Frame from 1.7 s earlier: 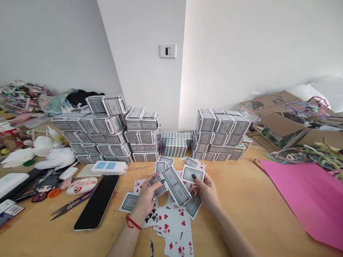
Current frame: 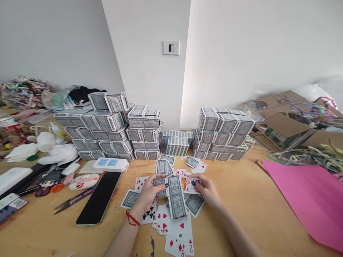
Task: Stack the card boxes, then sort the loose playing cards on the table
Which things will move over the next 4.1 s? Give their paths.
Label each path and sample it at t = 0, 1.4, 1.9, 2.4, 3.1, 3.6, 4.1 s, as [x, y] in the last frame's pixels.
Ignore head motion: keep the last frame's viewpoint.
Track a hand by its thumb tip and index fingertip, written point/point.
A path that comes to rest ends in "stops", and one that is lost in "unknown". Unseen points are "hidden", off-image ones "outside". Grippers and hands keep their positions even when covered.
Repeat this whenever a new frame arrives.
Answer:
partly built box of folded playing cards: [173, 195] [174, 198] [174, 198] [174, 199] [175, 199] stops
left hand: [166, 185]/[165, 179] [168, 187]/[167, 181] [168, 188]/[167, 182] [169, 188]/[167, 182] [170, 189]/[168, 182] stops
right hand: [193, 184]/[190, 179] [190, 182]/[193, 187] [190, 183]/[192, 187] [190, 183]/[190, 187] [190, 183]/[191, 187] [186, 184]/[187, 185] [183, 187]/[188, 190]

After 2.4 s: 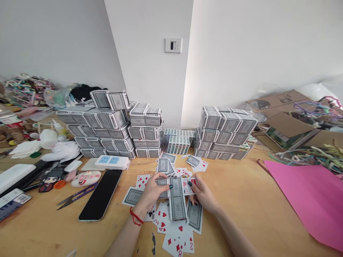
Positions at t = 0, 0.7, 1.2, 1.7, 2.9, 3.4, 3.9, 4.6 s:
left hand: [170, 186]/[167, 180] [171, 187]/[169, 180] [173, 187]/[170, 179] [173, 188]/[170, 179] [172, 189]/[170, 177] [170, 185]/[166, 171] [171, 187]/[169, 176] [171, 187]/[170, 176]
right hand: [190, 182]/[191, 185] [190, 182]/[191, 185] [187, 182]/[188, 183] [184, 185]/[189, 188] stops

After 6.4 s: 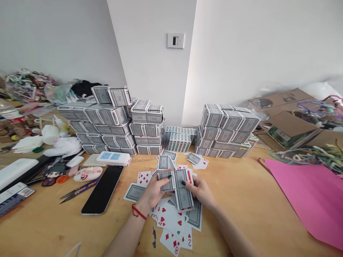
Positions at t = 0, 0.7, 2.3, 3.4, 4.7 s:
partly built box of folded playing cards: [179, 187] [177, 182] [180, 189] [181, 191] [183, 195]
left hand: [171, 179]/[172, 170] [168, 174]/[169, 170] [174, 179]/[173, 172] [176, 182]/[176, 179] [177, 183]/[177, 177]
right hand: [185, 182]/[185, 186] [183, 185]/[181, 184] [189, 176]/[191, 183] [190, 178]/[186, 178] [189, 177]/[180, 171]

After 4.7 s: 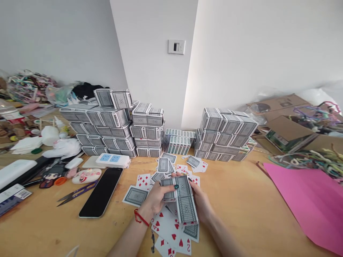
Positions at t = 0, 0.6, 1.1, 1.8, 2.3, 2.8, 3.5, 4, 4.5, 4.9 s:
partly built box of folded playing cards: [182, 198] [181, 197] [178, 193] [168, 176] [173, 186] [172, 190] [172, 188] [170, 182] [164, 176] [162, 171]
left hand: [177, 186]/[176, 179] [177, 186]/[177, 180] [174, 183]/[174, 179] [163, 173]/[162, 169] [171, 180]/[171, 171] [171, 181]/[172, 172] [169, 180]/[168, 175] [165, 176]/[161, 167] [160, 176]/[154, 165] [155, 173]/[151, 165]
right hand: [188, 180]/[179, 174] [187, 181]/[180, 183] [186, 183]/[180, 191] [185, 184]/[181, 178] [190, 178]/[188, 177] [184, 181]/[184, 180] [188, 180]/[184, 176] [193, 177]/[191, 168] [182, 194]/[184, 174] [175, 190]/[179, 168]

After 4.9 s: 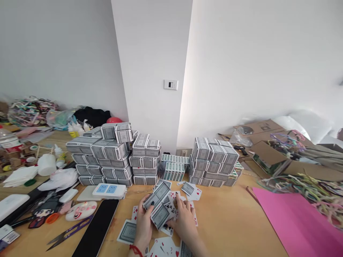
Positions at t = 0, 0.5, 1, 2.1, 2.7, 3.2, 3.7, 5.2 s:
partly built box of folded playing cards: [159, 203] [154, 201] [148, 205] [160, 206] [161, 208] [162, 212] [163, 214] [169, 225]
left hand: [153, 205]/[148, 195] [147, 201]/[143, 195] [142, 199]/[141, 195] [152, 203]/[151, 196] [153, 205]/[152, 195] [155, 206]/[156, 196] [156, 207]/[157, 197] [162, 209]/[166, 203]
right hand: [172, 222]/[176, 197] [170, 215]/[170, 199] [159, 209]/[158, 193] [180, 210]/[182, 214] [177, 215]/[180, 218] [178, 217]/[181, 219] [178, 216]/[179, 217] unknown

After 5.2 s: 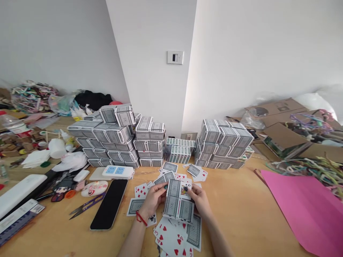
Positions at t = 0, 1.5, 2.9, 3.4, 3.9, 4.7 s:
partly built box of folded playing cards: [176, 202] [180, 203] [180, 209] [179, 208] [179, 207] [178, 203]
left hand: [168, 189]/[172, 183] [171, 190]/[172, 188] [172, 193]/[173, 193] [171, 194]/[172, 194] [173, 191]/[171, 192] [171, 190]/[170, 191]

